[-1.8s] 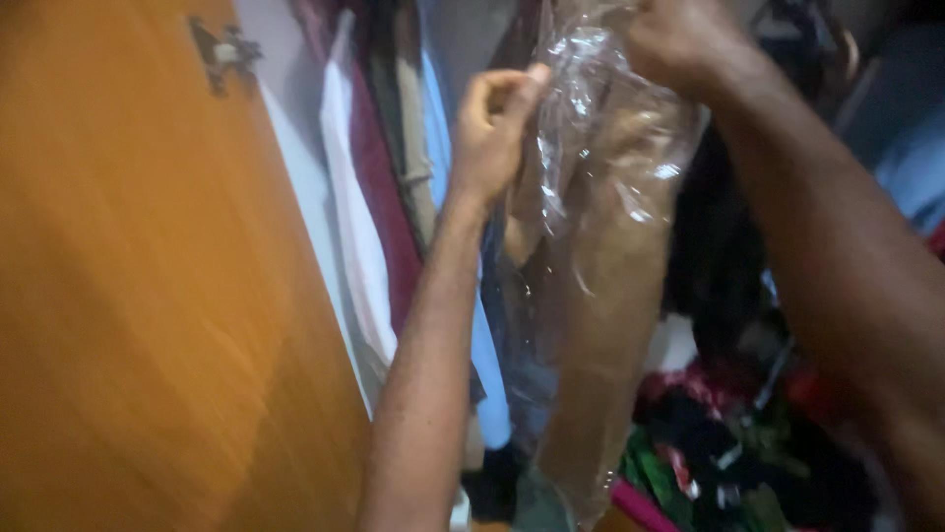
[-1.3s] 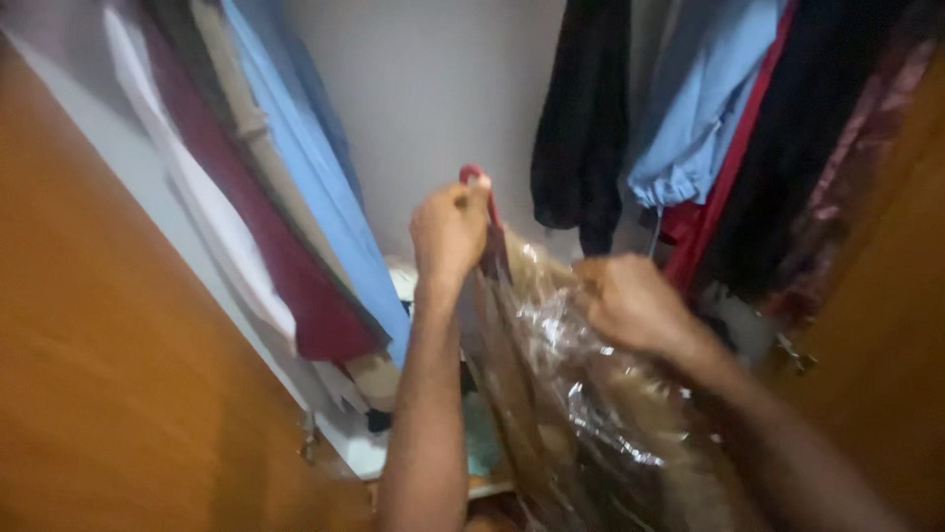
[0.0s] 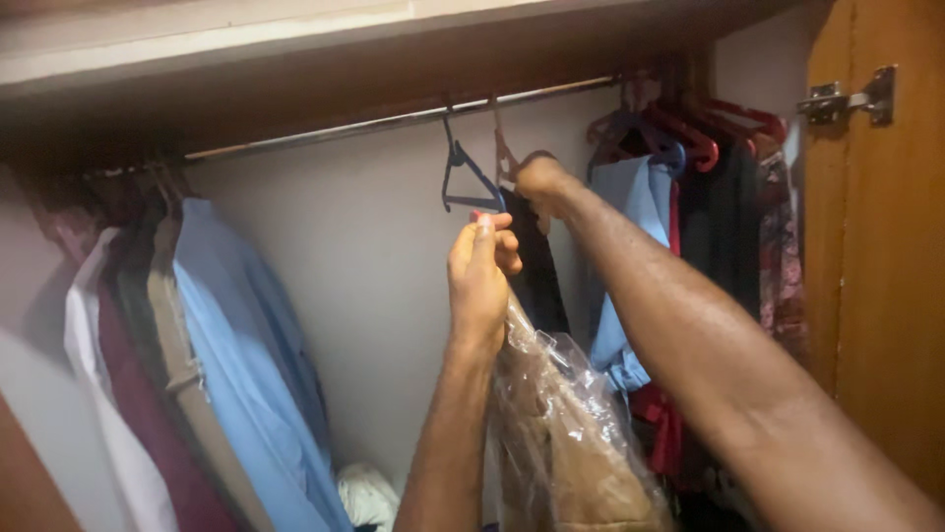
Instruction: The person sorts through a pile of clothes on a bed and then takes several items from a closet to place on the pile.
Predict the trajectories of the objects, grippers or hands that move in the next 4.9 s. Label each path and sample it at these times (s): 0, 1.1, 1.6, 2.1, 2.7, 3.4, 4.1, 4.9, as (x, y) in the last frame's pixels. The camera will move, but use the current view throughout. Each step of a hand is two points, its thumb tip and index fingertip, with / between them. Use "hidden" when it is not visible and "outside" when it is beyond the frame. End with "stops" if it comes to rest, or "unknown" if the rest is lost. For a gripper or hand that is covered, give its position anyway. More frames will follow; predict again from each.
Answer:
tan garment in clear plastic on red hanger: (576, 443) outside outside outside outside outside hidden hidden
black garment on pinkish-brown hanger: (534, 273) (532, 449) outside outside outside outside hidden hidden
left hand: (483, 220)/(510, 222) (523, 373)/(518, 371) (340, 513)/(312, 525) outside outside outside unknown
right hand: (513, 181)/(513, 178) (557, 489)/(560, 496) outside (237, 428)/(262, 434) (399, 253)/(435, 234) outside unknown

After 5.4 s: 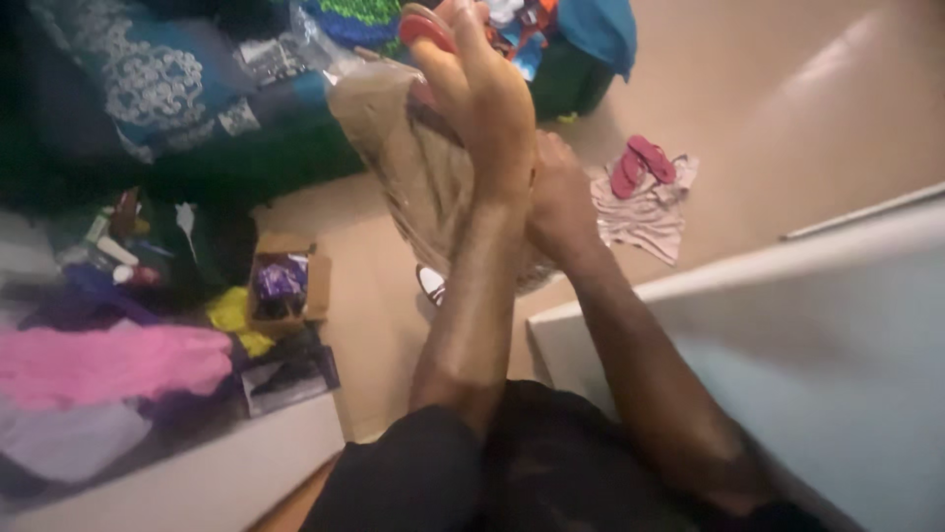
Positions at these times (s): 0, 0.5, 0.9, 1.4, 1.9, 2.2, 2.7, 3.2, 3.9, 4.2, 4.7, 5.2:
tan garment in clear plastic on red hanger: (428, 177) (352, 64) outside (371, 5) (355, 2) (355, 2) hidden hidden hidden hidden hidden hidden
left hand: (475, 26)/outside outside outside outside (241, 19)/(248, 22) (158, 161)/(157, 152) (455, 446)/(415, 448) outside outside outside unknown
right hand: (495, 171)/(508, 152) outside outside outside (251, 13)/(250, 34) (124, 92)/(134, 127) (295, 427)/(352, 436) outside outside outside unknown

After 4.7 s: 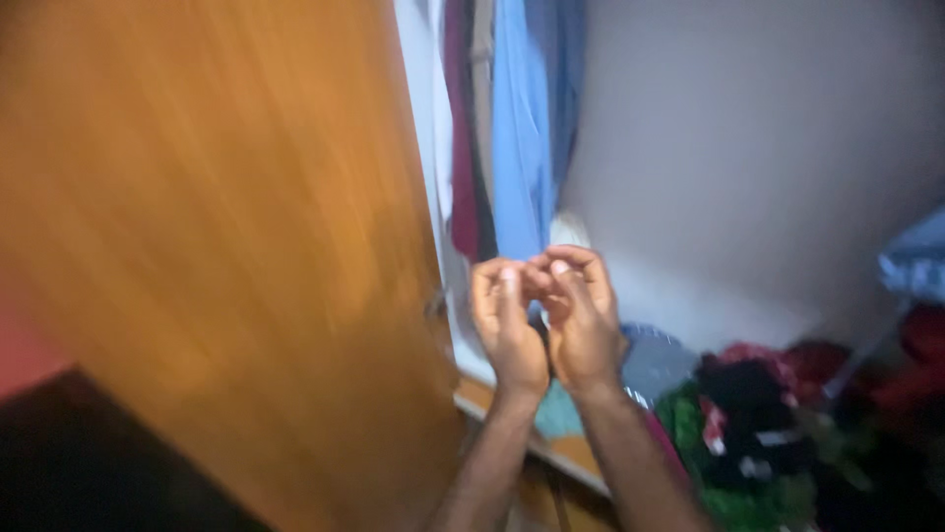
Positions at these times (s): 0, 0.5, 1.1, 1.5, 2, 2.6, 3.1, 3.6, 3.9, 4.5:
light blue shirt on blue hanger: (527, 126) (527, 126) (549, 138) (570, 97) (547, 311) (521, 272) (518, 256) (541, 254) (543, 267) (502, 226)
beige top on brown hanger: (483, 81) (483, 81) (483, 81) (483, 81) (483, 81) (483, 81) (483, 81) (483, 81) (483, 81) (486, 4)
left hand: (501, 273)/(513, 269) outside outside outside (576, 98)/(573, 84) (491, 152)/(488, 138) (505, 131)/(503, 113) (530, 122)/(530, 108) (527, 132)/(526, 112) (463, 103)/(458, 89)
right hand: (565, 261)/(555, 248) outside outside outside (530, 157)/(547, 161) outside outside unknown

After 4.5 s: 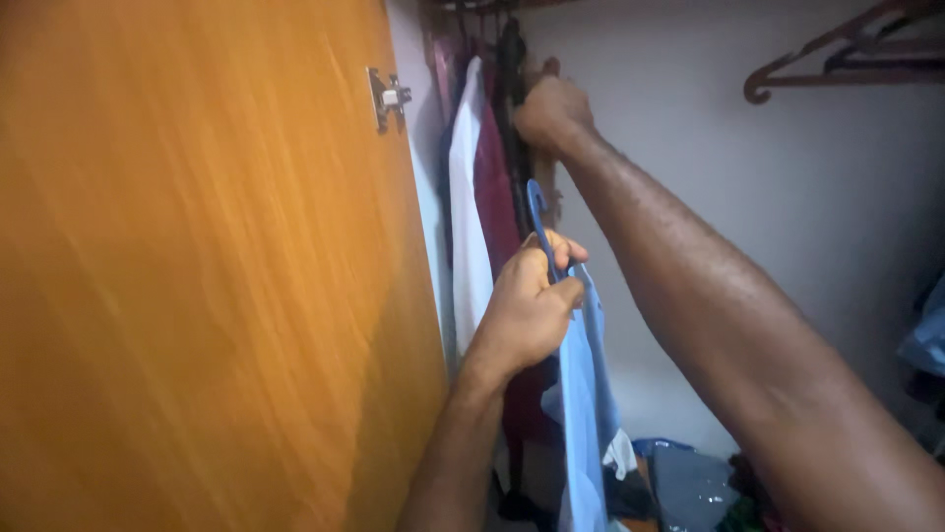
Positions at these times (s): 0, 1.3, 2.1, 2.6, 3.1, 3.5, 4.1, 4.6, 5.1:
light blue shirt on blue hanger: (586, 406) (591, 431) outside outside outside outside hidden hidden hidden
beige top on brown hanger: (546, 170) (760, 274) (900, 487) outside outside outside hidden hidden hidden
left hand: (571, 285)/(562, 270) (568, 312)/(575, 289) (863, 360)/(843, 368) outside outside outside unknown
right hand: (522, 109)/(532, 96) (827, 187)/(853, 176) outside outside outside outside unknown

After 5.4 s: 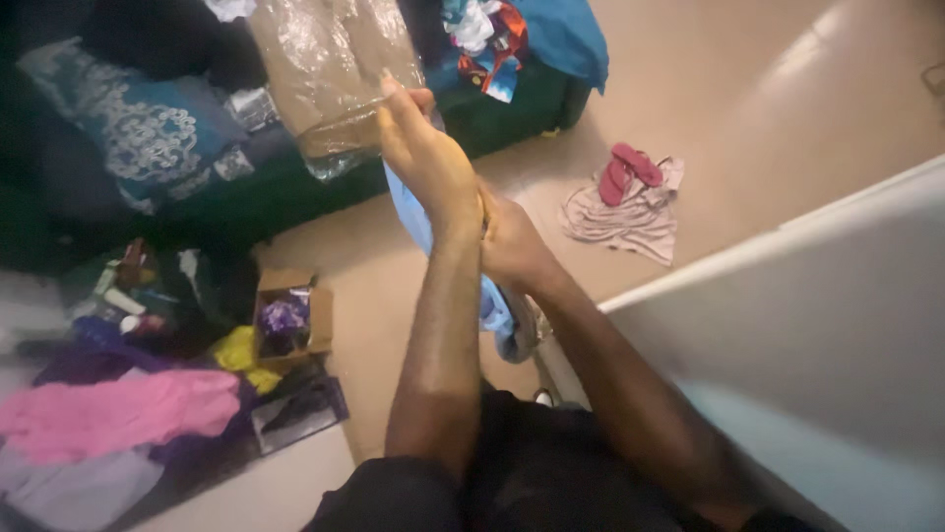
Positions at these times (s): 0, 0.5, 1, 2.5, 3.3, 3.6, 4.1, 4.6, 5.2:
light blue shirt on blue hanger: (421, 222) (344, 106) (271, 2) outside hidden hidden hidden hidden hidden
beige top on brown hanger: (520, 328) (312, 28) outside (191, 1) hidden hidden hidden hidden hidden
left hand: (387, 89)/(428, 96) outside outside (233, 182)/(227, 168) (553, 495)/(515, 497) outside outside outside outside
right hand: (442, 232)/(444, 174) (354, 58)/(346, 19) outside (216, 149)/(225, 162) (444, 517)/(470, 517) outside outside outside outside

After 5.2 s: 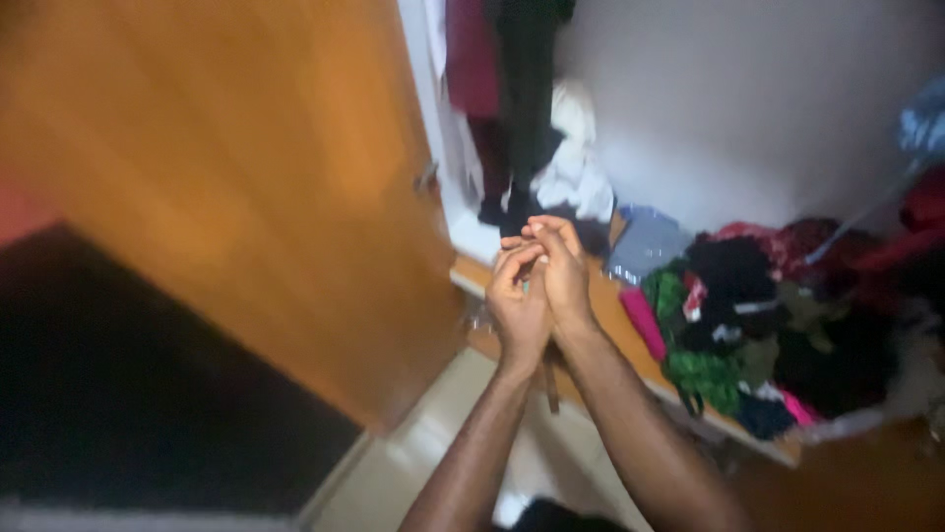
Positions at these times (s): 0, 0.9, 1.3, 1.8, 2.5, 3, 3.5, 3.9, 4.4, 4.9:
dark green zip-collar shirt on red hanger: (527, 96) outside outside outside (699, 14) (672, 295) outside outside outside outside
left hand: (541, 267)/(541, 254) outside outside outside outside (728, 182)/(747, 159) outside outside outside unknown
right hand: (542, 230)/(536, 225) outside outside outside outside (794, 351)/(810, 375) outside outside outside outside

